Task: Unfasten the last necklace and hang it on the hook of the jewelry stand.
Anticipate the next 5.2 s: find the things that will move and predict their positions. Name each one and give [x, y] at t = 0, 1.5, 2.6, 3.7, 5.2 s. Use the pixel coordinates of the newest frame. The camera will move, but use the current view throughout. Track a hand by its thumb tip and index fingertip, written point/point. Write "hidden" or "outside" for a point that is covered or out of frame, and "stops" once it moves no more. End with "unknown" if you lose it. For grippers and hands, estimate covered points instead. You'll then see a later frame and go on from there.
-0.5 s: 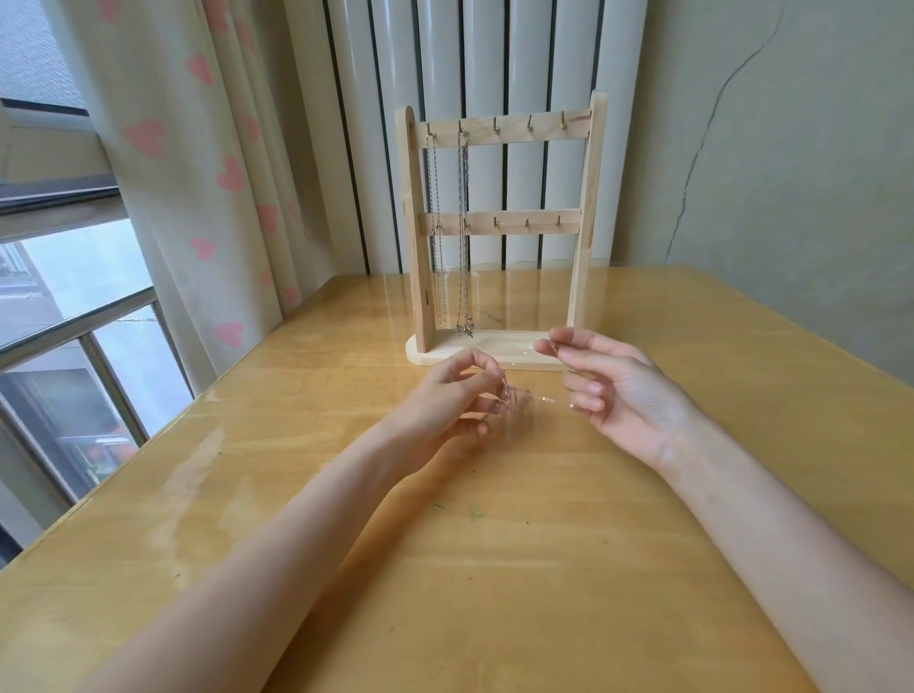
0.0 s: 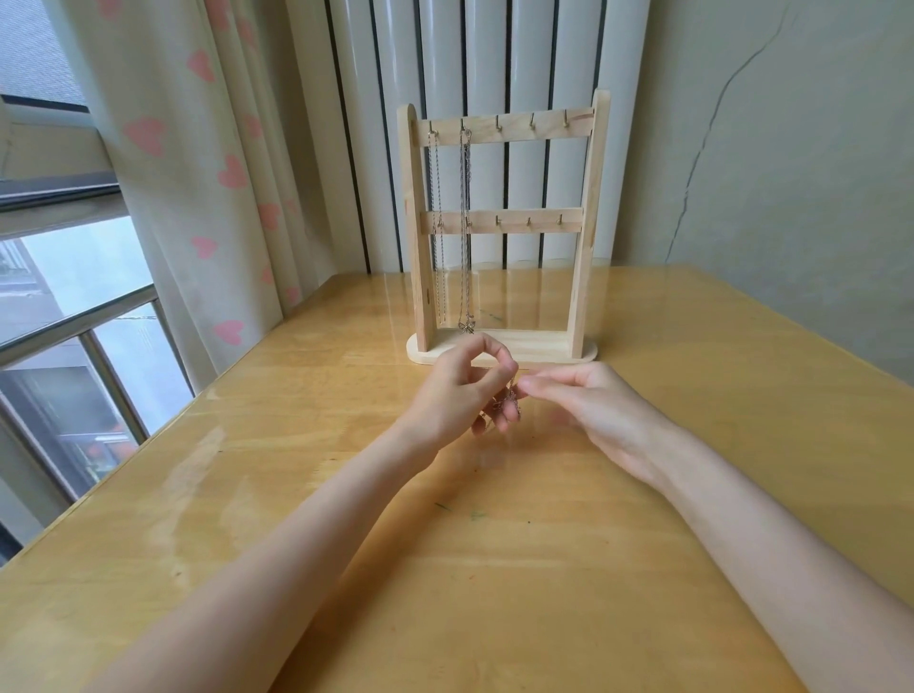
thin delicate chain necklace: [508, 394] [521, 357] [531, 380] [507, 370] [510, 372]
small silver chain with charm: [498, 404] [490, 359] [525, 385] [477, 350] [507, 440]
left hand: [516, 359]/[510, 370] [488, 349]/[490, 360] [515, 398]/[517, 404] [482, 338]/[488, 320] [509, 363]/[512, 379]
right hand: [513, 383]/[509, 418] [563, 362]/[559, 349] [542, 361]/[546, 366] [520, 391]/[527, 392] [497, 388]/[491, 382]

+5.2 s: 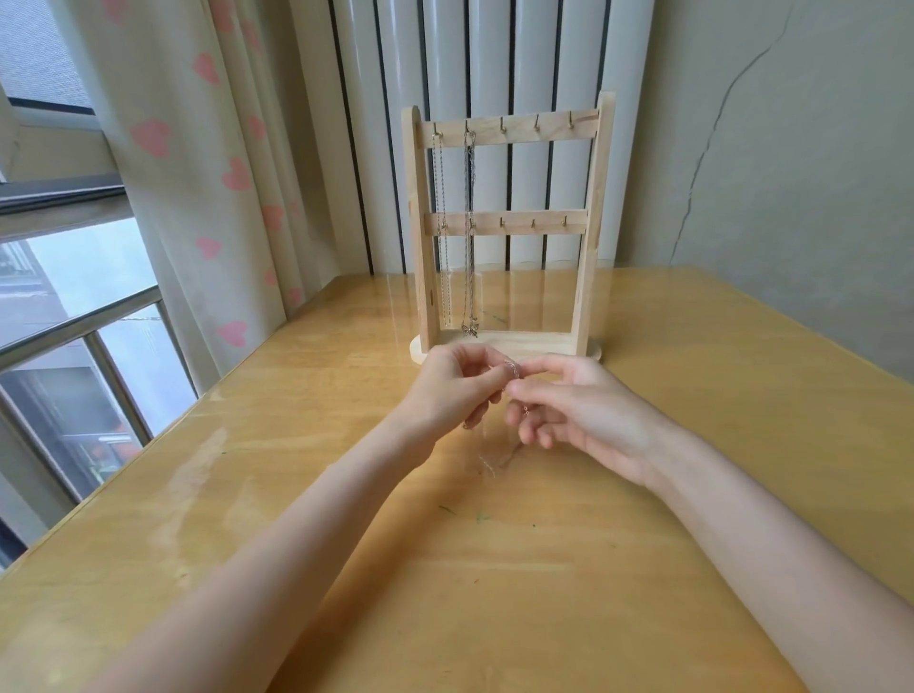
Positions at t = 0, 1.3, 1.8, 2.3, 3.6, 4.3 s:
thin delicate chain necklace: [514, 374] [499, 362] [571, 350] [540, 327] [504, 161] [506, 169]
small silver chain with charm: [511, 443] [554, 438] [547, 445] [547, 445] hidden hidden
left hand: [514, 365]/[516, 381] [484, 325]/[514, 336] [486, 376]/[499, 390] [519, 324]/[546, 336] [482, 88]/[483, 115] [496, 166]/[496, 185]
right hand: [502, 391]/[495, 384] [532, 360]/[519, 378] [585, 323]/[572, 333] [568, 305]/[553, 315] [526, 81]/[517, 95] [516, 182]/[517, 196]

